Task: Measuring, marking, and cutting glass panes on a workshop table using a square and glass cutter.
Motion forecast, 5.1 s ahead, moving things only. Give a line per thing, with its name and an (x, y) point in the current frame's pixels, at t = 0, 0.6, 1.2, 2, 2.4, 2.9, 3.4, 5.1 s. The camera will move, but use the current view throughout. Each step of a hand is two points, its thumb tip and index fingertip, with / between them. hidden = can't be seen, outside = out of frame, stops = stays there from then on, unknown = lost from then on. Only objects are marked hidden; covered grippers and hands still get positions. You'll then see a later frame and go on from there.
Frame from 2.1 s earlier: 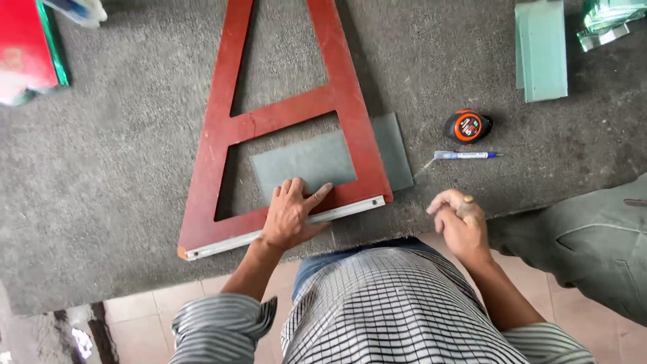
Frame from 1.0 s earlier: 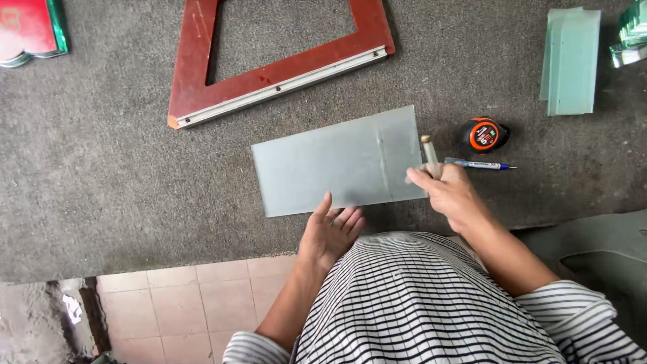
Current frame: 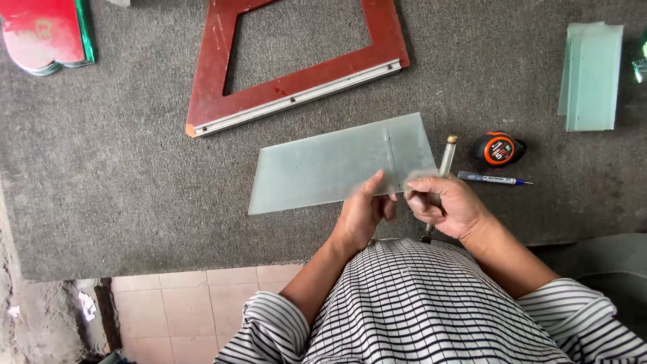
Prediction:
large frosted glass pane: (346, 166) (345, 163) (346, 160) (347, 158) (346, 156) (344, 160) (327, 165) (366, 171)
narrow frosted glass strip: hidden hidden hidden hidden hidden hidden (479, 87) (599, 69)
brass-capped glass cutter: (441, 184) (440, 183) (440, 182) (444, 180) (441, 176) (438, 181) (501, 128) (494, 102)
left hand: (376, 169)/(399, 197) (380, 171)/(399, 193) (382, 172)/(400, 191) (379, 168)/(400, 187) (379, 168)/(398, 186) (378, 172)/(395, 190) (379, 172)/(398, 198) (291, 164)/(259, 176)
right hand: (411, 182)/(405, 194) (415, 176)/(404, 193) (417, 174)/(406, 192) (416, 167)/(402, 183) (411, 170)/(403, 187) (412, 177)/(402, 193) (456, 131)/(463, 154) (500, 186)/(502, 179)

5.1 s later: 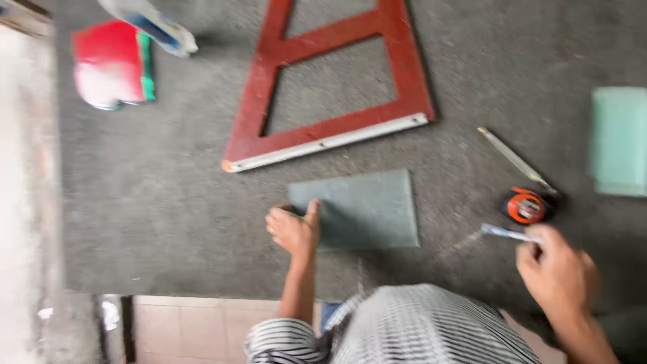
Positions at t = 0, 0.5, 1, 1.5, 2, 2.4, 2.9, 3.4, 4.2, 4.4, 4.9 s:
blue and white marker: (511, 235) (494, 234) (473, 233) (446, 233) (428, 239) (434, 233) (440, 233) (447, 229) (452, 226) (456, 224) (463, 225)
left hand: (316, 200)/(284, 210) (343, 195)/(309, 201) (343, 204)/(290, 203) (355, 219)/(322, 214) stops

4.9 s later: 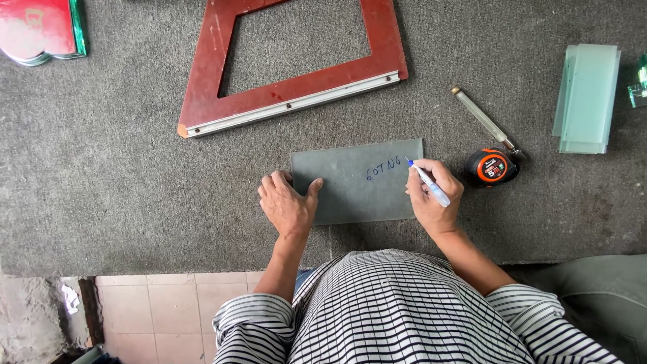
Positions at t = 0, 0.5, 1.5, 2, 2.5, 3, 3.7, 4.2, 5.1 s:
blue and white marker: (429, 183) (431, 185) (429, 190) (447, 186) (455, 190) (499, 174) (442, 209) (420, 223) (451, 208)
orange and black tape measure: (491, 167) (491, 167) (491, 167) (491, 167) (491, 167) (489, 167) (377, 219) (375, 233) (307, 219)
left hand: (325, 184)/(288, 180) (325, 185)/(289, 180) (304, 179)/(289, 180) (308, 179)/(289, 180) (303, 179)/(289, 180) (305, 177)/(288, 179) (368, 210)/(383, 198) (386, 246)/(380, 221) (321, 220)/(303, 210)
right hand: (414, 171)/(414, 166) (416, 172)/(415, 169) (417, 177)/(415, 169) (435, 173)/(428, 164) (442, 175)/(439, 165) (466, 172)/(494, 153) (403, 218)/(417, 205) (394, 234)/(402, 221) (423, 207)/(441, 202)

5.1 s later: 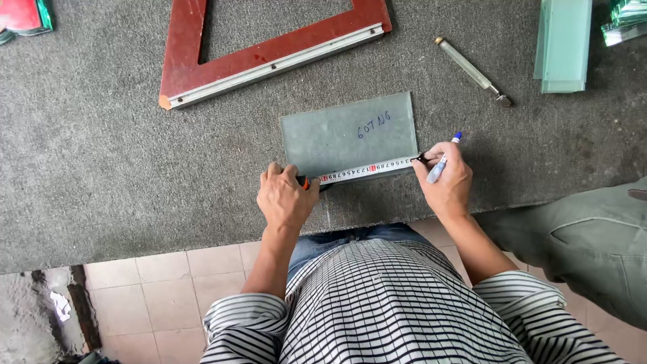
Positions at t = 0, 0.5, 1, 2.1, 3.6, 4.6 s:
blue and white marker: (444, 159) (436, 156) (434, 194) (419, 186) (451, 168) (414, 132)
orange and black tape measure: (302, 183) (313, 177) (318, 174) (318, 175) (312, 139) (312, 129)
left hand: (317, 182)/(298, 175) (330, 178)/(303, 169) (334, 176)/(310, 168) (333, 175)/(310, 169) (330, 139)/(306, 133) (325, 132)/(304, 126)
right hand: (416, 162)/(433, 154) (412, 159)/(426, 151) (419, 185)/(415, 170) (401, 176)/(400, 175) (427, 156)/(429, 153) (394, 124)/(394, 122)

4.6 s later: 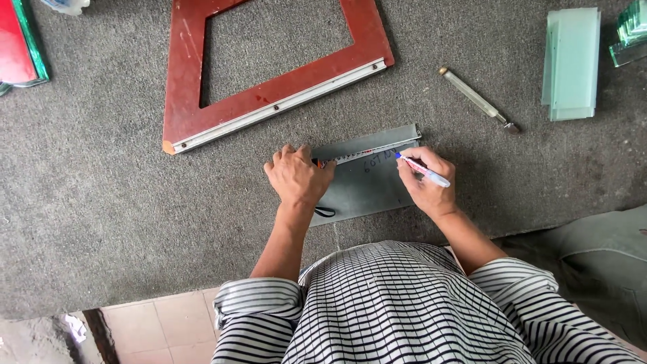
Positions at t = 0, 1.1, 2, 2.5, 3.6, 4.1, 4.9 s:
red triangular glass-cutting square: (277, 56) (277, 56) (277, 56) (277, 56) (267, 23) (291, 136) (296, 119)
brass-capped glass cutter: (478, 99) (478, 99) (478, 99) (478, 99) (465, 179) (417, 218) (419, 196)
blue and white marker: (423, 170) (432, 174) (492, 126) (505, 63) stops
orange and black tape measure: (318, 165) (318, 167) (229, 194) (273, 160) hidden hidden hidden
left hand: (332, 166)/(309, 160) (332, 167)/(309, 162) (239, 177)/(222, 195) (274, 150)/(281, 143) (312, 125)/(284, 92) (319, 253)/(302, 223) (343, 231)/(331, 198)
right hand: (401, 159)/(401, 157) (408, 161)/(408, 158) (475, 133)/(476, 157) (493, 91)/(509, 77) (441, 189)/(442, 188) (406, 226)/(405, 226) (399, 207)/(397, 222)

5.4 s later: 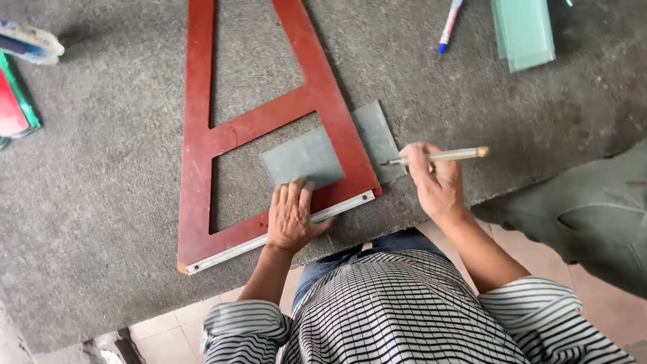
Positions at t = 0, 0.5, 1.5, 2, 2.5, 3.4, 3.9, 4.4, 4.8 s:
red triangular glass-cutting square: (261, 120) (261, 120) (261, 120) (261, 120) (250, 80) (186, 25) stops
large frosted glass pane: (326, 154) (326, 154) (326, 154) (326, 154) (326, 154) (327, 173) (323, 190) (335, 184) (337, 177)
brass-capped glass cutter: (437, 157) (395, 128) (387, 143) (420, 150) (446, 156) (474, 106) stops
left hand: (333, 221)/(311, 185) (338, 219)/(312, 170) (335, 221)/(311, 170) unknown
right hand: (409, 151)/(397, 155) (376, 128)/(375, 121) (368, 133)/(374, 136) unknown

